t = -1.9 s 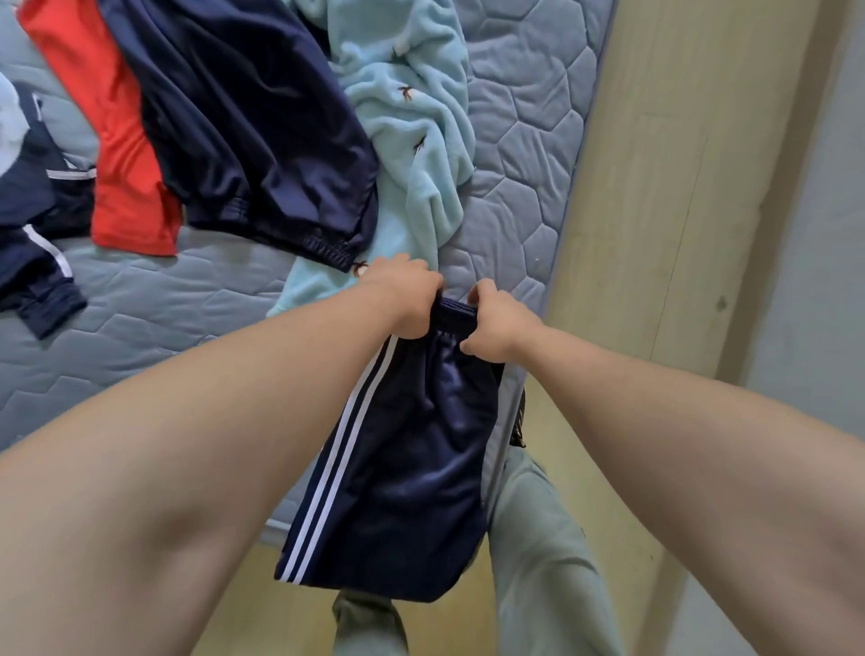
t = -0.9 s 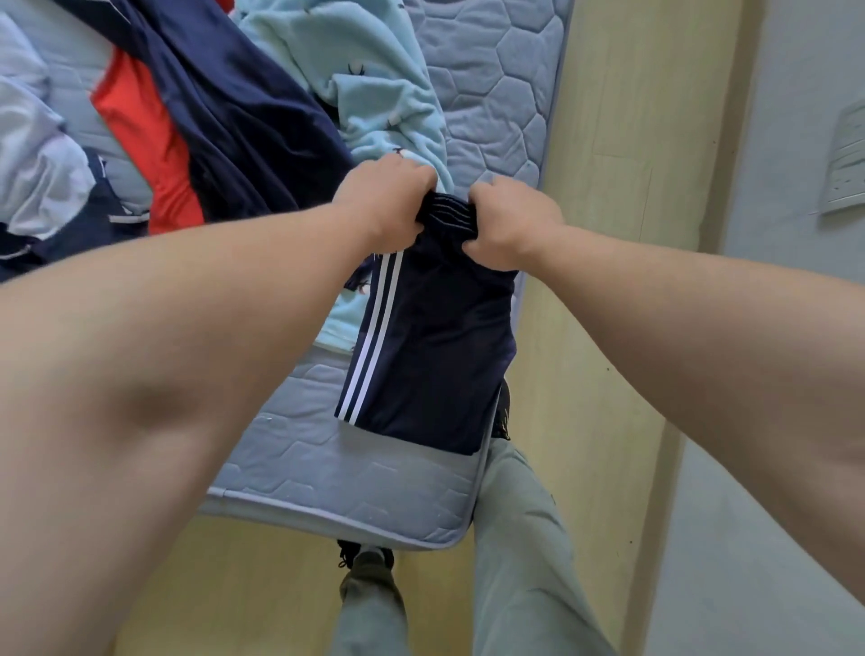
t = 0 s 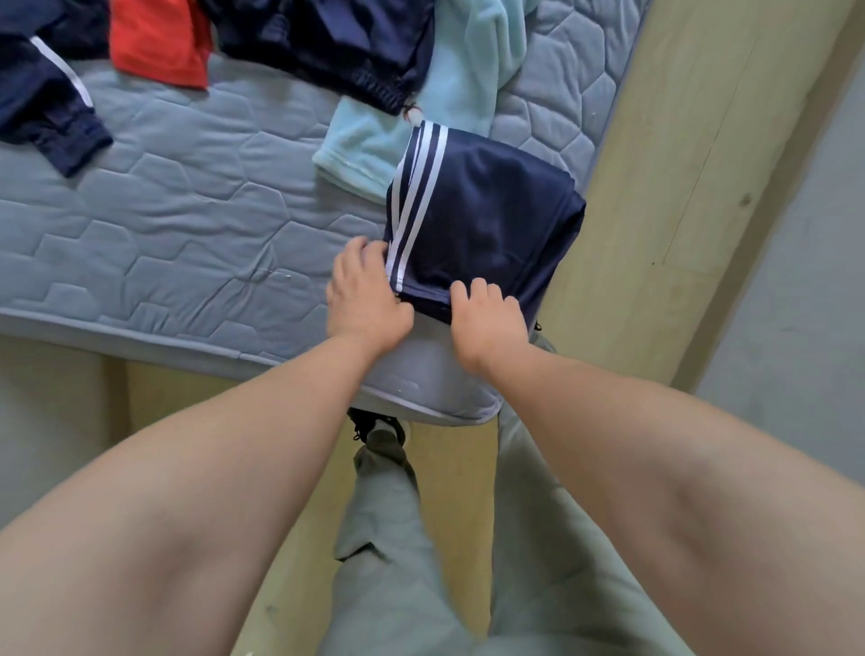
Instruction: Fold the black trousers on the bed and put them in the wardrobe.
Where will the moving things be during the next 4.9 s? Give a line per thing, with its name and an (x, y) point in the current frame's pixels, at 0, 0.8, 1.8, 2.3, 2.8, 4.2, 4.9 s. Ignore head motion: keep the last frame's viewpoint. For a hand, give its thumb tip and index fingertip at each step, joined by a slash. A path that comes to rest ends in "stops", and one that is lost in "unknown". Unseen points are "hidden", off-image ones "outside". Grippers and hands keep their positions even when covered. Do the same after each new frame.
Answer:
black trousers with white side stripes: (480, 223) (476, 222) hidden outside outside hidden outside
left hand: (396, 304)/(381, 250) (428, 270)/(427, 281) unknown
right hand: (471, 328)/(461, 297) (467, 285)/(454, 295) unknown

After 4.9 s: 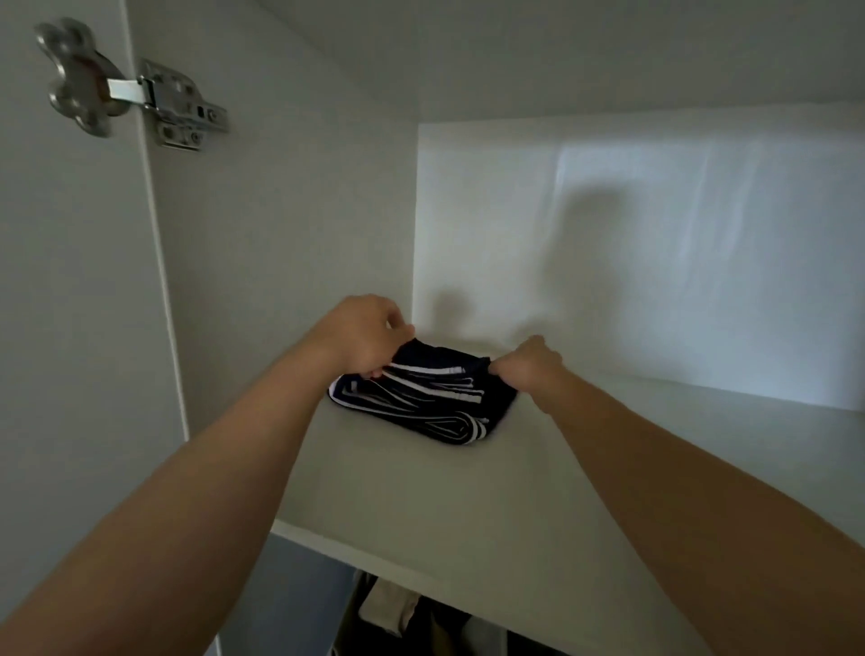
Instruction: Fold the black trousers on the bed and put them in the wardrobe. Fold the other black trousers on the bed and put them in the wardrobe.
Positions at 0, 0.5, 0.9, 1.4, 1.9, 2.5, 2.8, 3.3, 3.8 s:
black trousers with white side stripes: (426, 392) (418, 372) (427, 376) (449, 414) hidden hidden hidden hidden hidden
left hand: (410, 328)/(402, 338) (368, 401)/(375, 391) (386, 390)/(395, 372) (673, 538)/(708, 522) unknown
right hand: (491, 370)/(518, 360) (438, 412)/(436, 384) (443, 412)/(448, 382) (790, 515)/(757, 527) unknown

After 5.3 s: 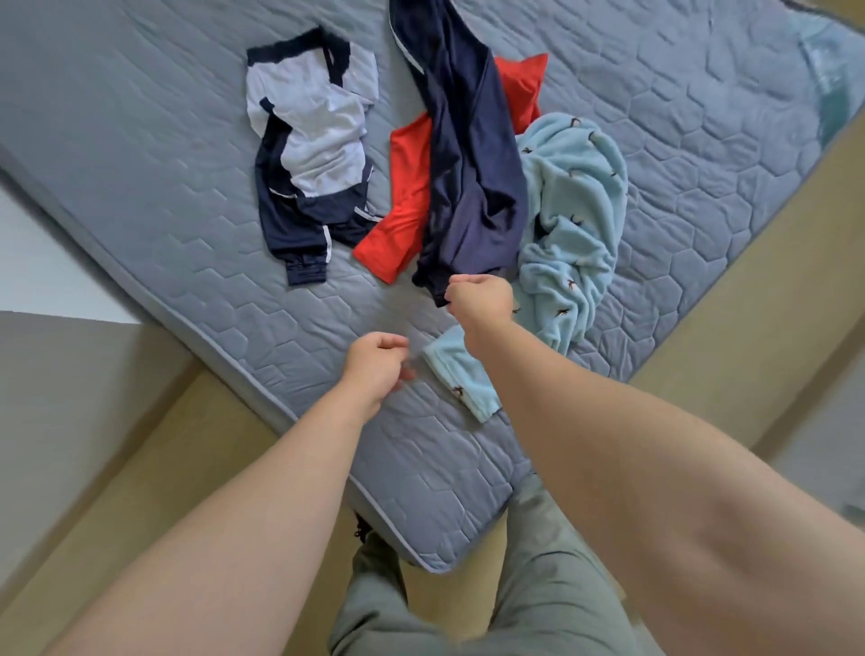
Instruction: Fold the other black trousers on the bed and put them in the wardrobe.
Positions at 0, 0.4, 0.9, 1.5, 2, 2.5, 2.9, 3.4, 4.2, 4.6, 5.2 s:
black trousers with white side stripes: (470, 162) (330, 181) (264, 216) (108, 11) (128, 60) (116, 80) (162, 175) (189, 235) (234, 352) (241, 362) (255, 378)
left hand: (401, 355)/(407, 344) (319, 351)/(284, 297) outside unknown
right hand: (451, 295)/(447, 281) (183, 223)/(173, 204) unknown

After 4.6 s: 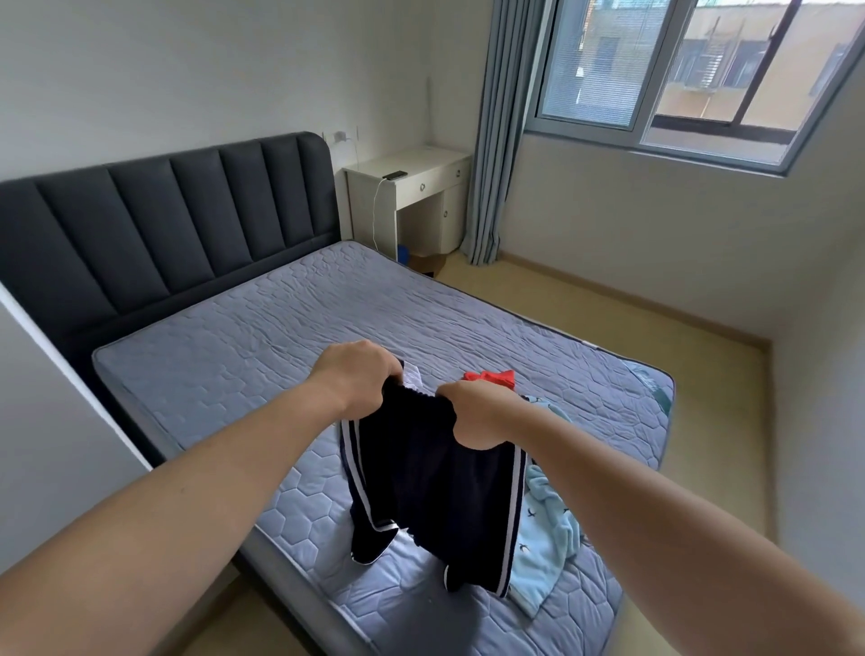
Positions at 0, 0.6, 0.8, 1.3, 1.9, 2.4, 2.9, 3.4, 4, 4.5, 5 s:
black trousers with white side stripes: (432, 480) (444, 491) (447, 490) (452, 480) (453, 483) (478, 465) (584, 403) (696, 367) (745, 313) (788, 281) (667, 441)
left hand: (379, 381)/(400, 379) (396, 398)/(410, 388) (396, 402)/(417, 391) (396, 403)/(409, 383) (425, 395)/(435, 378) (488, 337)/(478, 324) (639, 226)/(632, 232) (747, 206)/(750, 196) (762, 189)/(769, 178) (752, 206)/(763, 193) (600, 411)/(600, 416)
right hand: (470, 419)/(443, 411) (446, 433)/(462, 417) (454, 427)/(465, 406) (482, 401)/(481, 395) (446, 393)/(491, 396) (527, 341)/(566, 351) (684, 258)/(702, 267) (781, 235)/(794, 237) (805, 195)/(834, 189) (809, 215)/(830, 205) (637, 462)/(641, 438)

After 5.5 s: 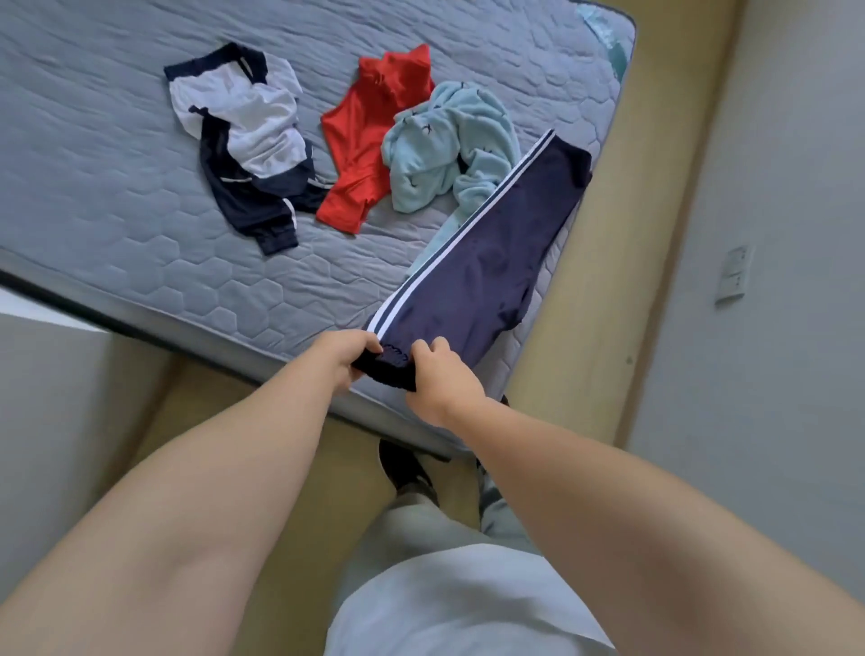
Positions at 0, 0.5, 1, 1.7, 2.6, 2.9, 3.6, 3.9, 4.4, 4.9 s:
black trousers with white side stripes: (480, 271) (434, 320) (488, 275) (531, 231) (517, 242) (519, 240) (516, 248) (496, 269) (482, 281) (481, 279)
left hand: (378, 356)/(376, 347) (313, 424)/(317, 417) (409, 331)/(431, 330) (553, 192)/(547, 189) (530, 197)/(531, 188) (531, 196)/(532, 196) (520, 199)/(531, 195) (479, 234)/(488, 237) (435, 298)/(410, 293) (460, 285)/(455, 295)
right hand: (417, 389)/(422, 368) (355, 461)/(362, 438) (449, 361)/(448, 342) (564, 223)/(563, 213) (543, 219)/(553, 211) (547, 223)/(555, 215) (538, 227)/(553, 216) (499, 284)/(511, 264) (471, 325)/(473, 305) (472, 324)/(480, 315)

